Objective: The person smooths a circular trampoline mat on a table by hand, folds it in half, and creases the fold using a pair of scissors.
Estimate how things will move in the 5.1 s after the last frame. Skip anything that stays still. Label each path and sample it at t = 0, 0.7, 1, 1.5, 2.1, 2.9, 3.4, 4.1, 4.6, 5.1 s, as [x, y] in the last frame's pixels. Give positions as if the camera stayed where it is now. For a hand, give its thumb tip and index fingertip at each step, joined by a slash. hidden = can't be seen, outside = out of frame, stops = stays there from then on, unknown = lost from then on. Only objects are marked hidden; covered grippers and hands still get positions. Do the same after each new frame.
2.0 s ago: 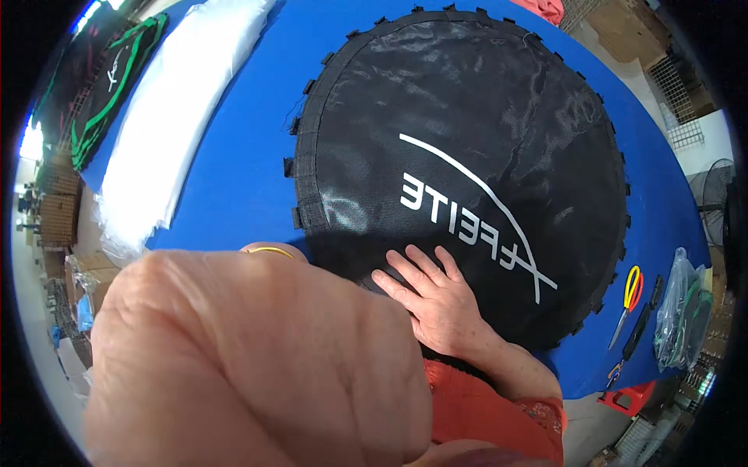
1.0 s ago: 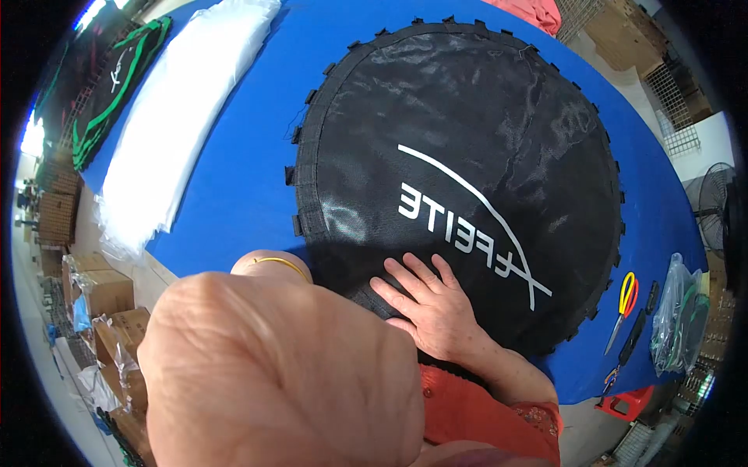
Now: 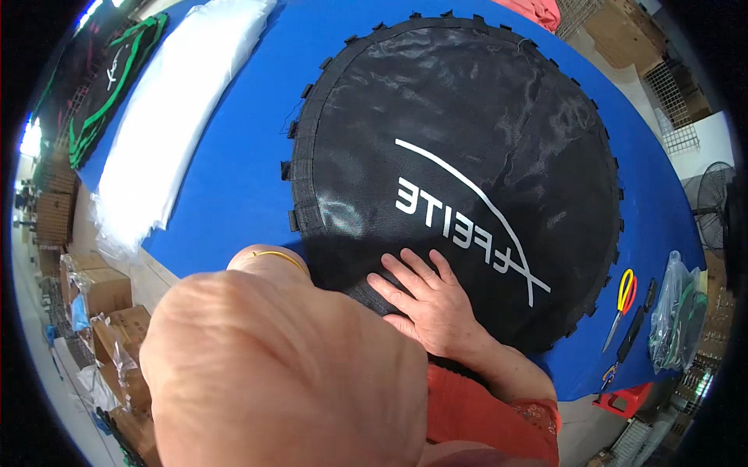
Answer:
left hand: outside outside outside [500, 101]/[503, 72] [430, 261]/[444, 220] [386, 293]/[384, 243] [382, 301]/[397, 278] [379, 305]/[396, 285] [367, 310]/[372, 285] [370, 313]/[382, 294]
right hand: [383, 325]/[374, 278] [381, 323]/[372, 279] [379, 324]/[370, 280] [381, 326]/[373, 280] [380, 324]/[377, 279] [406, 311]/[412, 268] [473, 296]/[488, 264] [405, 278]/[399, 248] [397, 283]/[400, 245] [395, 283]/[398, 246]

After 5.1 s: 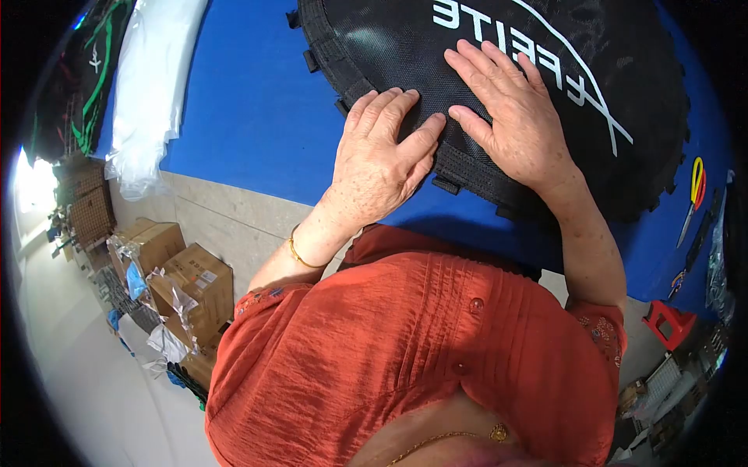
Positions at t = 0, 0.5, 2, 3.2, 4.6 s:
left hand: [429, 146]/[442, 117] [441, 156]/[443, 119] [435, 158]/[438, 120] [430, 151]/[447, 118] [425, 158]/[438, 122]

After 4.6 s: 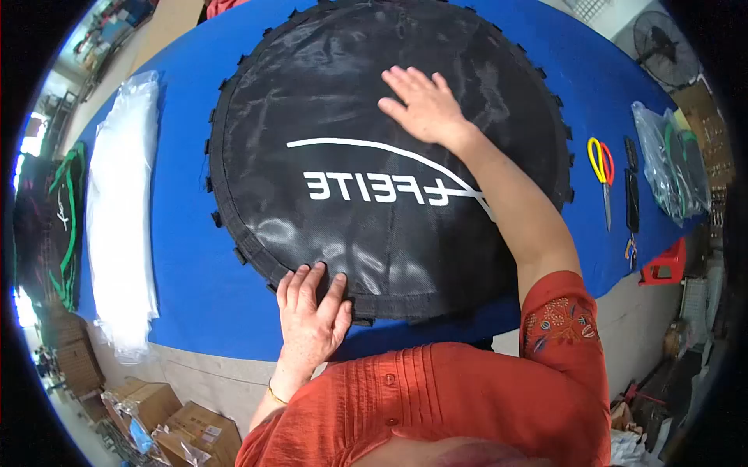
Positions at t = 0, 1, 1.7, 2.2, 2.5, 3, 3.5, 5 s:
round black trampoline mat: [383, 128] [383, 128] [383, 128] [383, 128] [391, 120] [365, 145] stops
left hand: [343, 304]/[341, 277] [346, 303]/[342, 277] [359, 307]/[341, 278] [358, 310]/[340, 279] [362, 313]/[340, 278] [434, 366]/[447, 335] [280, 293]/[252, 266] [354, 288]/[327, 258]
right hand: [382, 103]/[390, 73] [367, 191]/[374, 141] [505, 267]/[513, 232] [483, 304]/[501, 254] [491, 286]/[497, 249] [577, 176]/[579, 144] [450, 330]/[434, 313] [393, 280]/[386, 247]

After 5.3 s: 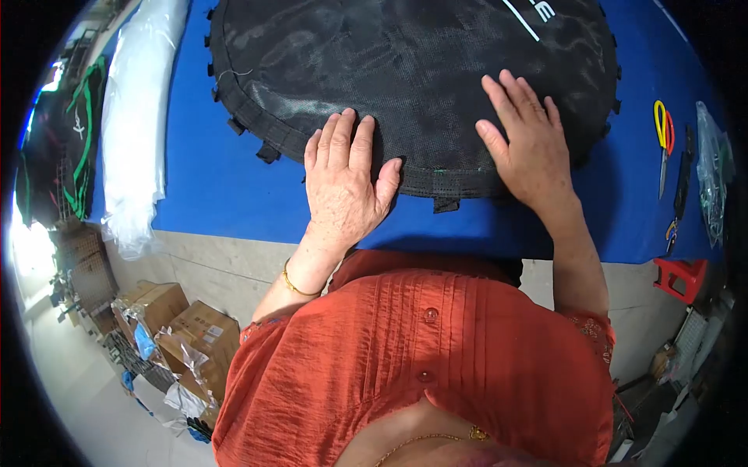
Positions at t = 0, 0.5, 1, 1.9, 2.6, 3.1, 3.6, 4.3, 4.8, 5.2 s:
scissors with red and yellow handles: [665, 147] [665, 147] [665, 139] [550, 121] [508, 100] [584, 110] [575, 111] [503, 170] [528, 150] [530, 149]
left hand: [395, 162]/[367, 118] [394, 159]/[377, 118] [390, 161]/[370, 119] [394, 163]/[366, 121] [394, 164]/[366, 121] [388, 161]/[368, 119] [389, 159]/[370, 119] [389, 160]/[368, 120] [427, 238]/[431, 218] outside
right hand: [482, 125]/[490, 81] [580, 99]/[594, 76] [658, 136]/[662, 142] [532, 119]/[544, 118] [497, 101]/[512, 89] [576, 109]/[585, 101] [565, 104]/[580, 98] [495, 166]/[509, 150] [514, 143]/[524, 130] [520, 143]/[526, 128]

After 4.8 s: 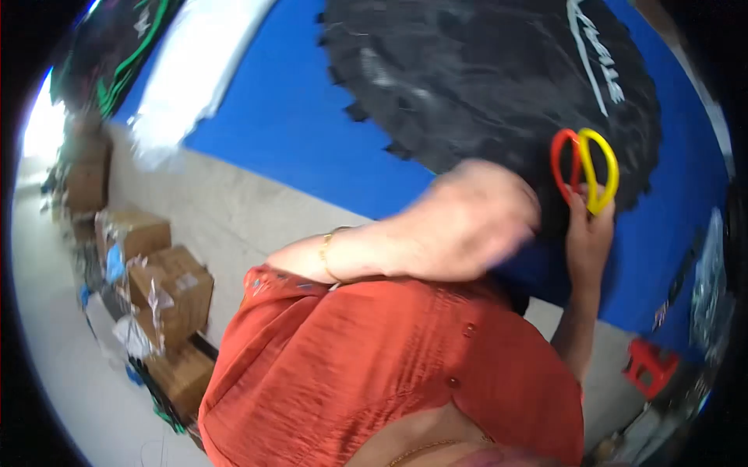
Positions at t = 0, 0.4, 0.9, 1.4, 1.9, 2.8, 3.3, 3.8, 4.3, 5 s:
scissors with red and yellow handles: [587, 201] [584, 203] [585, 202] [585, 203] [585, 203] [586, 202] [531, 171] [478, 96] [383, 55] [381, 16]
left hand: [517, 238]/[528, 221] outside outside outside outside/[575, 465] [459, 175]/[462, 156] [434, 179]/[438, 147] stops
right hand: [575, 192]/[584, 185] [577, 194]/[583, 185] [577, 196]/[585, 183] [577, 197]/[586, 183] [577, 197]/[586, 185] [574, 196]/[584, 188] [516, 172]/[532, 150] [477, 112]/[494, 91] [399, 69]/[411, 46] [400, 39]/[407, 26]

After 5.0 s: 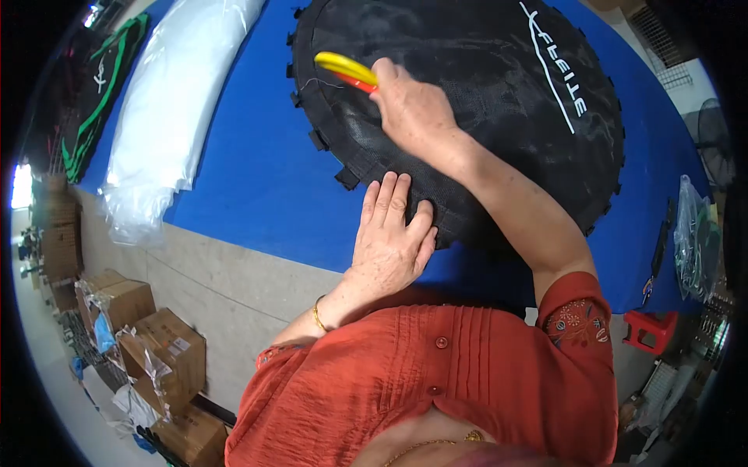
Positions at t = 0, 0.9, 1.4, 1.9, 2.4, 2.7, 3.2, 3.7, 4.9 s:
round black trampoline mat: [467, 93] [467, 93] [467, 93] [467, 93] [467, 93] [477, 87] [473, 92] [474, 105] [493, 92]
scissors with red and yellow handles: [373, 85] [553, 79] [552, 119] [644, 198] [644, 222] [643, 225] [651, 236] stops
left hand: [429, 232]/[426, 204] [429, 231]/[426, 202] [429, 230]/[427, 201] [428, 230]/[430, 197] [424, 225]/[433, 196] [424, 219]/[429, 199] [431, 216]/[437, 209] [419, 261]/[409, 240] [331, 60]/[302, 79]
right hand: [378, 95]/[385, 80] [540, 80]/[554, 78] [535, 122]/[548, 115] [640, 198]/[646, 194] [641, 227]/[641, 221] [637, 227]/[642, 217] [617, 225]/[616, 192] [630, 238]/[636, 220] [659, 169]/[671, 166]

